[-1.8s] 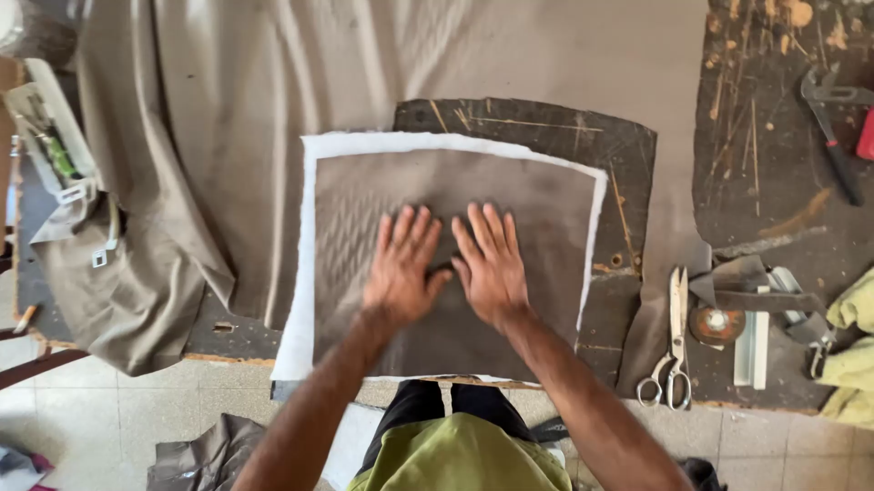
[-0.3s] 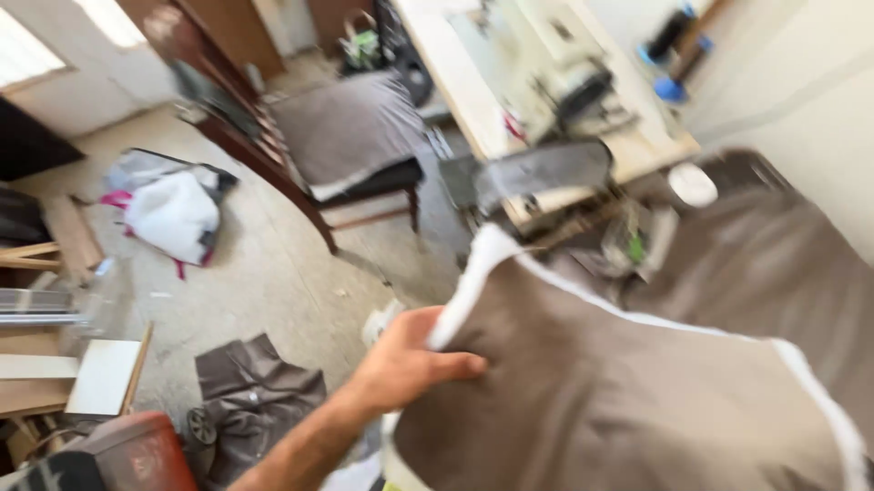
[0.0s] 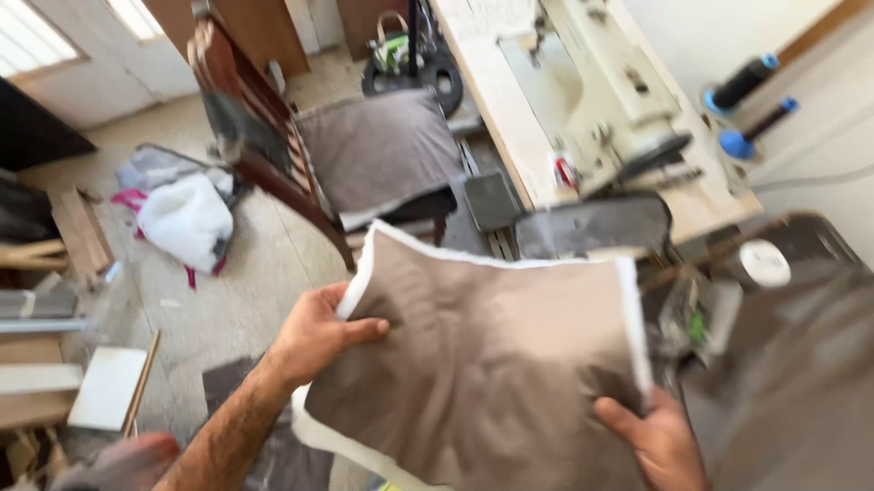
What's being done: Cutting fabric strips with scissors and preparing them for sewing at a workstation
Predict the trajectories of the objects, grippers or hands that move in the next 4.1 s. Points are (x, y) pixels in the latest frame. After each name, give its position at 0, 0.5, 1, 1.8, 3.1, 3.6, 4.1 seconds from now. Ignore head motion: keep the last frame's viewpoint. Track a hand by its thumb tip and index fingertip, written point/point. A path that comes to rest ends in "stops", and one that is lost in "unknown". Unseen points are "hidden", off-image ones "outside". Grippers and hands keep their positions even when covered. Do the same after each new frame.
brown fabric panel with white padding: (478, 361) (394, 118) outside outside outside outside (473, 3)
left hand: (389, 326)/(387, 308) (353, 95)/(351, 89) outside outside outside unknown
right hand: (602, 401)/(601, 380) (439, 133)/(441, 129) outside (433, 85)/(436, 89) (462, 20)/(481, 14) (466, 24)/(484, 19) (432, 174)/(434, 172)

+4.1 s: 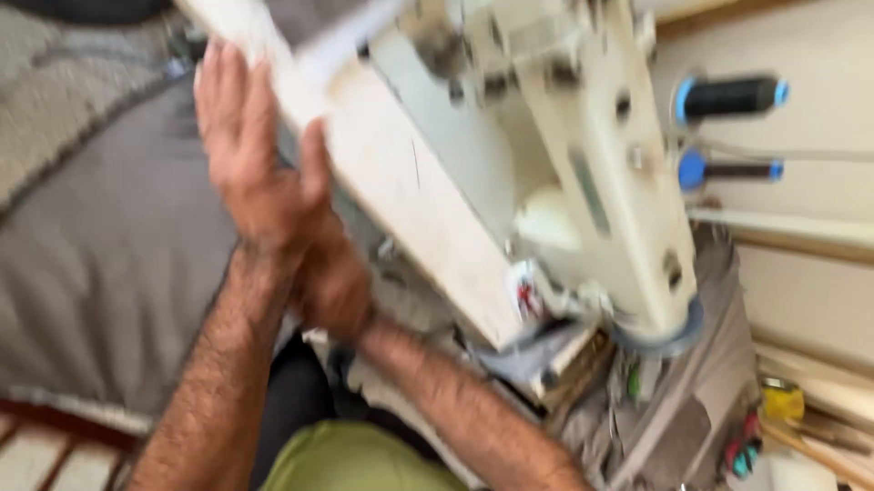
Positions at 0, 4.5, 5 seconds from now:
right hand: (304, 253)/(305, 246) outside (551, 428)/(553, 429)

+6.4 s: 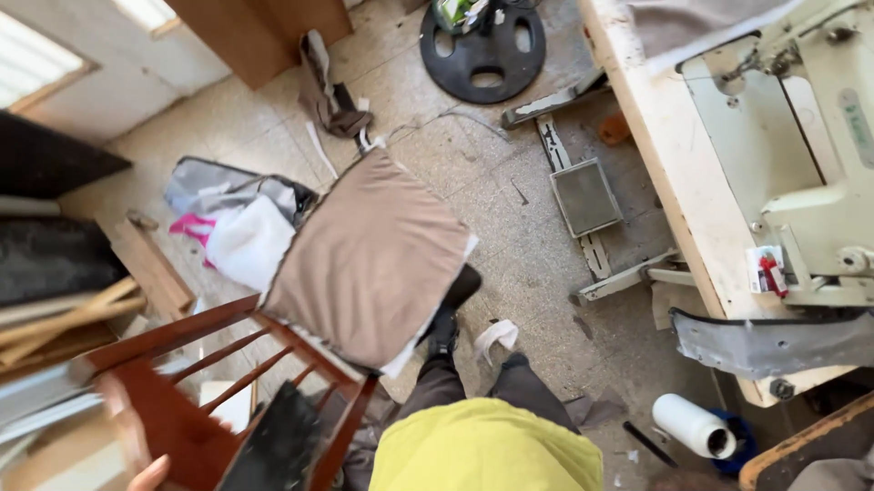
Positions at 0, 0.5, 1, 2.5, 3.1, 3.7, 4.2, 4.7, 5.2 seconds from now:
black strip with pale backing: (363, 120) (363, 120) (363, 120) (376, 116) (482, 122) (554, 192) (562, 432) (520, 438) outside
white padding strip: (367, 142) (367, 142) (367, 142) (377, 82) (483, 33) (664, 361) (527, 394) stops

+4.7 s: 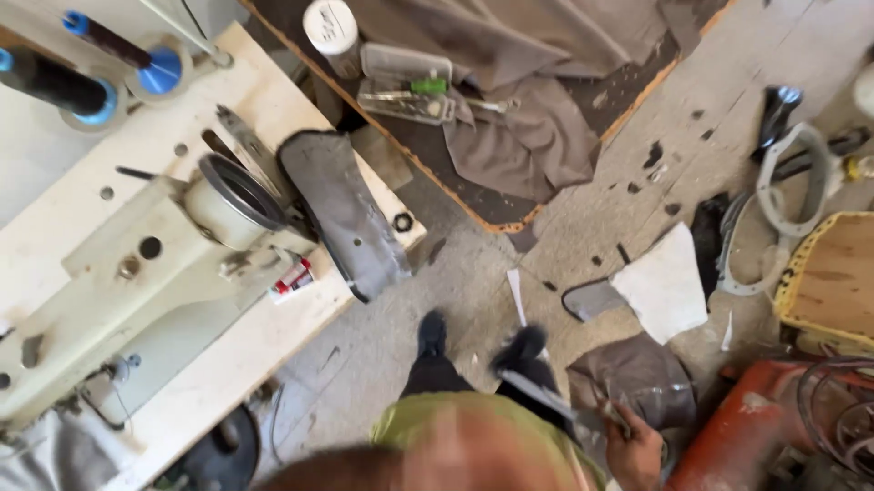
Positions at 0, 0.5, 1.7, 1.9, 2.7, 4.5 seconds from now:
black strip with pale backing: (553, 406) (721, 373) (760, 64) (734, 16) outside outside
large taupe fabric sheet: (533, 38) (533, 38) (533, 38) (533, 38) outside outside
right hand: (610, 422)/(614, 407) (734, 374)/(739, 367) (698, 139)/(697, 137) (672, 107)/(665, 90) outside outside

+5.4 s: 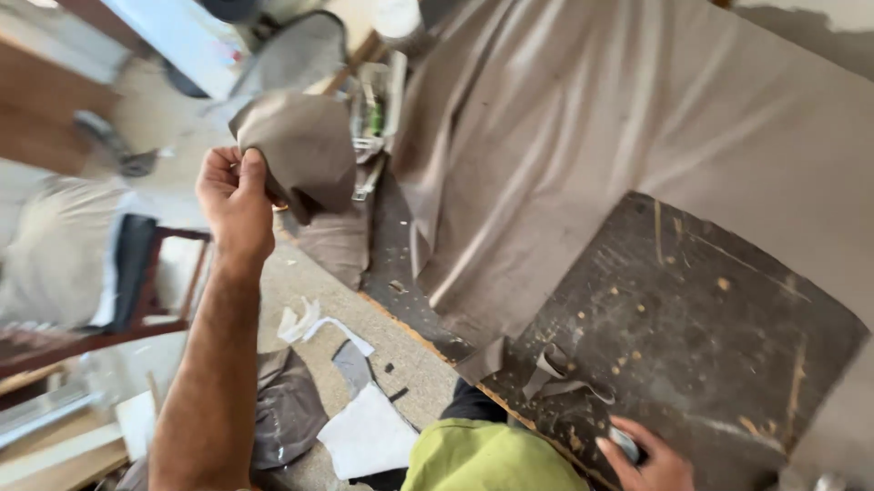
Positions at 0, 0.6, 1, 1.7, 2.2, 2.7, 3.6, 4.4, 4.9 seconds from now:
black strip with pale backing: (625, 445) (615, 468) outside outside outside outside (776, 466) (859, 438) (822, 470)
large taupe fabric sheet: (587, 116) (587, 116) (587, 116) (678, 169) (668, 170) (655, 175) (671, 123) (656, 136) (647, 135)
left hand: (252, 153)/(247, 168) (468, 307)/(478, 290) (494, 343)/(509, 325) outside/(756, 477) (768, 482)/(772, 470) outside (792, 368)/(771, 377) (658, 446)/(651, 439) (753, 367)/(729, 351)
right hand: (604, 437)/(613, 421) (598, 459)/(613, 443) outside outside outside outside (783, 400)/(765, 400) outside outside

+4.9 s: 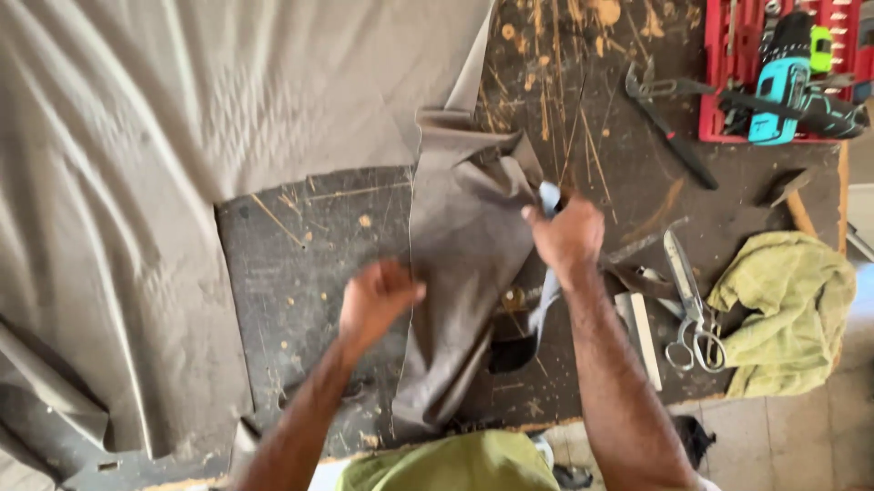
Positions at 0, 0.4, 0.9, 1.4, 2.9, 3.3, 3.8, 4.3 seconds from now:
black strip with pale backing: (535, 311) (528, 283) (581, 256) (495, 324) (574, 403) (563, 420) (578, 438) (637, 458)
large taupe fabric sheet: (191, 143) (188, 121) (204, 89) (201, 97) (231, 188) (279, 164) (406, 173) (297, 220)
left hand: (424, 288)/(406, 284) (484, 145)/(462, 168) (449, 70)/(442, 6) (470, 102)/(446, 70) (516, 323)/(522, 280) (599, 245)/(625, 232) (611, 101)/(645, 90) (427, 261)/(412, 241)
right hand: (524, 211)/(550, 198) (496, 197)/(513, 188) (563, 136)/(621, 57) (478, 333)/(505, 339) (556, 412)/(572, 389) (547, 424)/(560, 411) (566, 431)/(575, 420) (589, 459)/(596, 425)

